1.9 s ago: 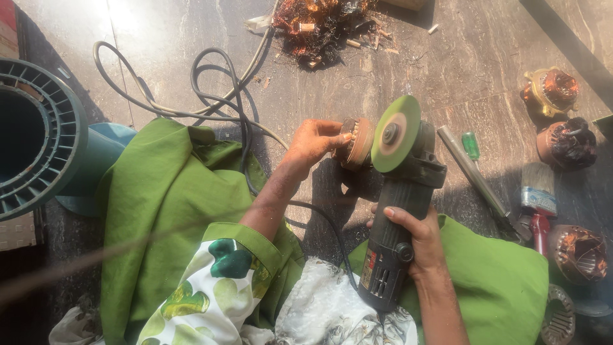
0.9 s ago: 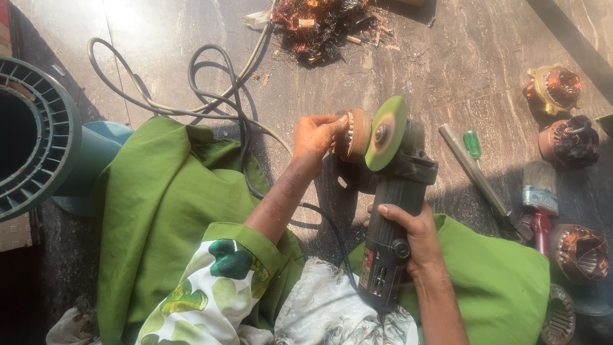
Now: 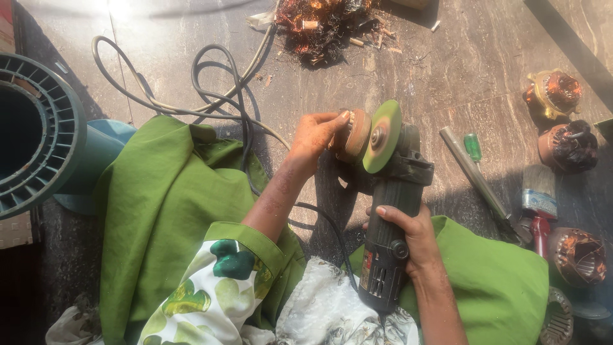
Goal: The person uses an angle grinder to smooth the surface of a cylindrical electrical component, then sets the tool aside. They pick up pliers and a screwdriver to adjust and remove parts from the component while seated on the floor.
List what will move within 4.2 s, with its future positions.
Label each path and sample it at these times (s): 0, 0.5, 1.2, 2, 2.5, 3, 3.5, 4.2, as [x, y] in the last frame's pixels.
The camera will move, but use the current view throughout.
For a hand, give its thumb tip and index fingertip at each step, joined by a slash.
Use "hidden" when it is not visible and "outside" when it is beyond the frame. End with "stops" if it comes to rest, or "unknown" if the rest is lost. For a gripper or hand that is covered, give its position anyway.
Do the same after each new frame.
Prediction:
angle grinder with green disc: [396, 203] [394, 203] [394, 204] [424, 216] [436, 222] [428, 219] [436, 212] [432, 198]
cylindrical stator core: [351, 134] [352, 132] [351, 137] [337, 130] [342, 136] [335, 137] stops
left hand: [347, 117]/[348, 120] [341, 133]/[337, 128] [344, 128]/[343, 132] [318, 114]/[325, 122] [312, 117]/[316, 125] [296, 127]/[298, 109] [372, 236]/[370, 228] [366, 265]/[389, 210]
right hand: [382, 210]/[381, 197] [381, 210]/[380, 198] [381, 211]/[380, 197] [422, 220]/[404, 208] [441, 230]/[414, 212] [429, 225]/[400, 211] [448, 220]/[420, 191] [451, 203]/[418, 173]

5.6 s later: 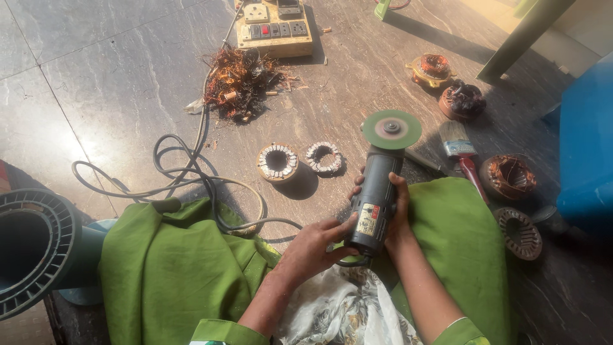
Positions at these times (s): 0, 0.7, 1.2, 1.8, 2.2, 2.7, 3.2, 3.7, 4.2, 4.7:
angle grinder with green disc: [380, 182] [365, 183] [359, 182] [354, 176] [356, 180] [356, 180] [357, 179] [356, 176] stops
left hand: [354, 256]/[356, 216] [363, 248]/[351, 224] [357, 243]/[346, 217] [355, 237]/[343, 219] [354, 239]/[340, 222] [354, 239]/[340, 223] [352, 236]/[338, 221] [353, 231]/[332, 217] stops
right hand: [393, 176]/[365, 170] [375, 179]/[345, 181] [369, 174]/[344, 173] [357, 182]/[340, 183] [359, 184]/[340, 186] [360, 185]/[341, 186] [359, 183]/[342, 184] [357, 181]/[346, 182] stops

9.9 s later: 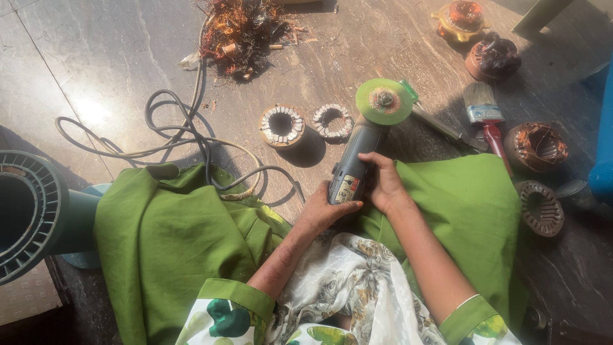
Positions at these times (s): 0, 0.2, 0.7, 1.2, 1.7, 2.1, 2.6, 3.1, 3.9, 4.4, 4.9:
angle grinder with green disc: [363, 144] [363, 143] [363, 144] [363, 144] [363, 143] [364, 144] [364, 142] [288, 62] [235, 75] [229, 72] [231, 63]
cut winding ring with white tabs: [333, 122] [333, 122] [333, 122] [333, 122] [333, 122] [333, 122] [333, 122] [328, 125] [352, 124] stops
left hand: [359, 205]/[336, 188] [359, 205]/[336, 188] [359, 205]/[336, 189] [359, 205]/[335, 188] [359, 205]/[335, 188] [359, 205]/[335, 187] [357, 199]/[340, 183] [277, 154]/[259, 127] [238, 120]/[226, 108] [231, 123]/[209, 96] [209, 80]/[212, 41]
right hand: [362, 152]/[352, 152] [362, 152]/[353, 152] [362, 152]/[353, 153] [362, 152]/[353, 153] [362, 152]/[352, 152] [361, 150]/[352, 150] [347, 150]/[357, 150] [322, 132]/[324, 114] [341, 153]/[345, 122] [341, 160]/[345, 136] [376, 90]/[378, 52]

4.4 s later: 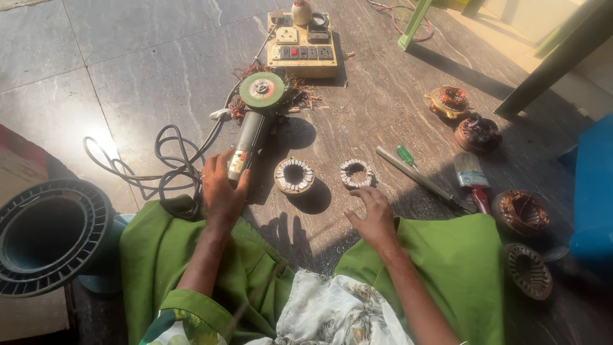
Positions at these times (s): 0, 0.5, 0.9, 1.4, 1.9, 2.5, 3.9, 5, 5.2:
left hand: [249, 169]/[233, 145] [240, 134]/[247, 105] [241, 90]/[245, 49] [259, 108]/[270, 83] [278, 140]/[285, 122] [325, 142]/[329, 128] outside outside outside
right hand: [344, 211]/[349, 189] [377, 152]/[380, 123] [419, 131]/[415, 87] [478, 168]/[459, 127] [400, 176]/[379, 144] [419, 142]/[396, 125] outside outside outside

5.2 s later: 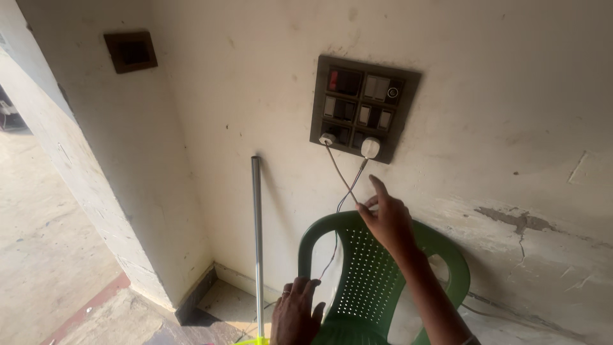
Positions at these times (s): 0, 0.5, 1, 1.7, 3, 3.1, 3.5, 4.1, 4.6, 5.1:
left hand: [323, 307]/[318, 284] [313, 304]/[308, 283] [307, 294]/[302, 276] [302, 283]/[298, 269] [290, 284]/[283, 266] [287, 285]/[280, 267] [269, 312]/[261, 293] outside outside outside
right hand: [356, 206]/[371, 176] [370, 145]/[382, 104] [367, 145]/[382, 107] [365, 131]/[385, 92] [341, 137]/[353, 96] [342, 138]/[354, 96] [318, 188]/[328, 150] outside outside outside

